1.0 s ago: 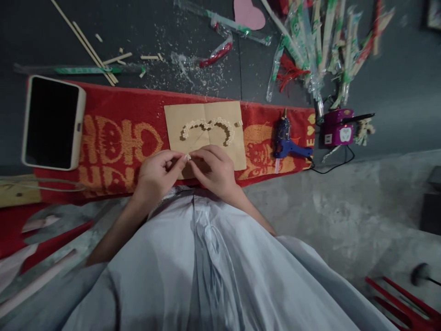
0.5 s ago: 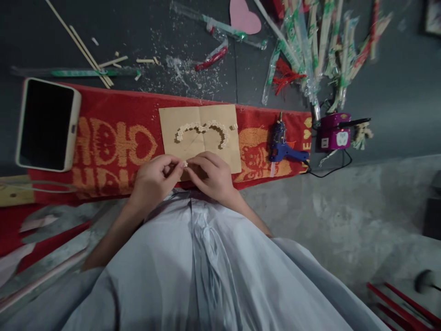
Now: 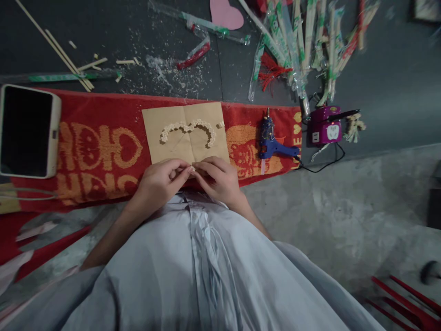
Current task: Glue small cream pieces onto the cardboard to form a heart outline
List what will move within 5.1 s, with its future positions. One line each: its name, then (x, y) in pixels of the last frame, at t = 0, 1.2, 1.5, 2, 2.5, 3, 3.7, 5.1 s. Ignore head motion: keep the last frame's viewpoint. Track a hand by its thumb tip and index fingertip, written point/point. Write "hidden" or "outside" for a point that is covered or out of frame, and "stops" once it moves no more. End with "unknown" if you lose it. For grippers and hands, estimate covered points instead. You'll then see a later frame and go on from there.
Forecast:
small cream wooden piece: (193, 169) (206, 166) (204, 167) (205, 165) (203, 165) (203, 165) (204, 159) (209, 149)
left hand: (190, 170)/(188, 172) (202, 167)/(202, 164) (201, 168)/(202, 165) (201, 168)/(202, 164) (200, 168)/(203, 163) (199, 168)/(201, 165) (200, 161)/(202, 158) (204, 152)/(206, 150)
right hand: (194, 173)/(191, 167) (206, 168)/(202, 165) (209, 169)/(199, 165) (209, 167)/(201, 165) (207, 168)/(205, 167) (206, 168)/(203, 166) (208, 161)/(204, 159) (210, 152)/(209, 153)

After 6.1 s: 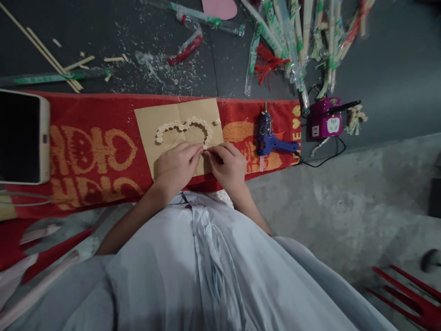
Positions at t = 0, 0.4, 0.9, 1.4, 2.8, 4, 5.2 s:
left hand: (200, 151)/(204, 147) (201, 153)/(201, 146) (203, 152)/(199, 148) (203, 151)/(200, 151) (162, 152)/(157, 131) (162, 153)/(158, 131) (201, 154)/(201, 147)
right hand: (206, 151)/(205, 153) (211, 151)/(209, 151) (214, 141)/(204, 138) (215, 142)/(203, 140) (202, 151)/(204, 117) (204, 151)/(205, 117) (215, 147)/(207, 140)

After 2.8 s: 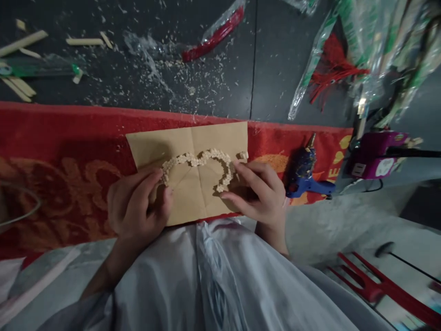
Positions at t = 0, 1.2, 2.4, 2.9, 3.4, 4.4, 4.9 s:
small cream wooden piece: (220, 188) (220, 188) (223, 191) (227, 193) (230, 196) (225, 190) (226, 191)
partial heart outline of cream pieces: (197, 161) (197, 162) (205, 175) stops
left hand: (166, 188)/(162, 172) (165, 189)/(162, 172) (217, 194)/(217, 183) (225, 198)/(218, 187) (228, 199)/(220, 195) (218, 194)/(219, 184) (222, 195)/(218, 188)
right hand: (221, 196)/(232, 161) (223, 195)/(233, 161) (239, 196)/(229, 183) stops

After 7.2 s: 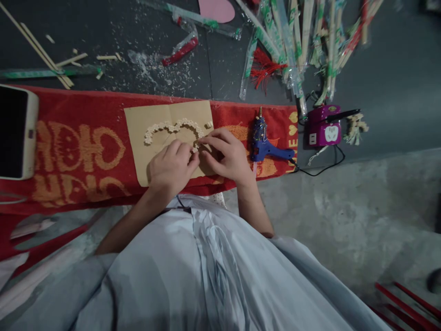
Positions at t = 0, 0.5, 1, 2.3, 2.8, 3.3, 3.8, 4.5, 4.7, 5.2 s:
right hand: (203, 152)/(197, 143) (203, 153)/(197, 144) (203, 152)/(197, 144) (204, 153)/(197, 145) (203, 153)/(197, 145) (203, 153)/(197, 144) (205, 152)/(198, 146) (210, 155)/(210, 157) (211, 154)/(210, 156) (250, 146)/(244, 142)

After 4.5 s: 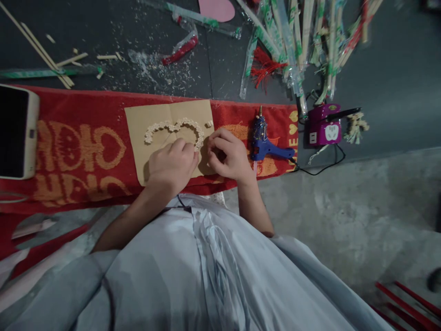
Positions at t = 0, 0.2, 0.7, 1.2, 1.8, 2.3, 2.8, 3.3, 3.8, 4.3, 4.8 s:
small cream wooden piece: (196, 148) (196, 148) (192, 150) (189, 157) (193, 150) stops
left hand: (197, 152)/(189, 156) (194, 152)/(191, 156) (190, 155)/(188, 152) (190, 159)/(189, 154) (193, 155)/(187, 152) stops
right hand: (210, 154)/(210, 156) (211, 153)/(211, 155) (250, 145)/(244, 141) (266, 157)/(262, 139) (215, 152)/(206, 146) (206, 145)/(196, 142) stops

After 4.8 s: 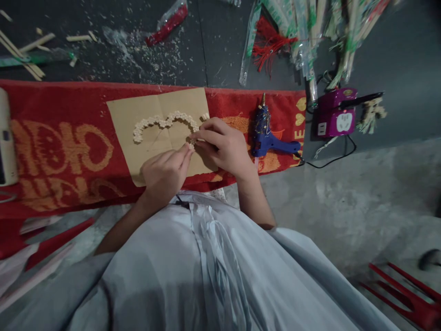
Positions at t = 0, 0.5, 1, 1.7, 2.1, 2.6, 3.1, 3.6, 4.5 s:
blue hot glue gun: (266, 139) (266, 139) (266, 139) (266, 139) (266, 139) (266, 139) (265, 139) (264, 138) (342, 109)
right hand: (198, 142)/(189, 139) (197, 142)/(190, 140) (197, 143)/(190, 139) (197, 143)/(190, 139) (196, 144)/(190, 140) (234, 145)/(224, 143) (279, 155)/(281, 138) (273, 150)/(278, 128) (322, 134)/(310, 113)

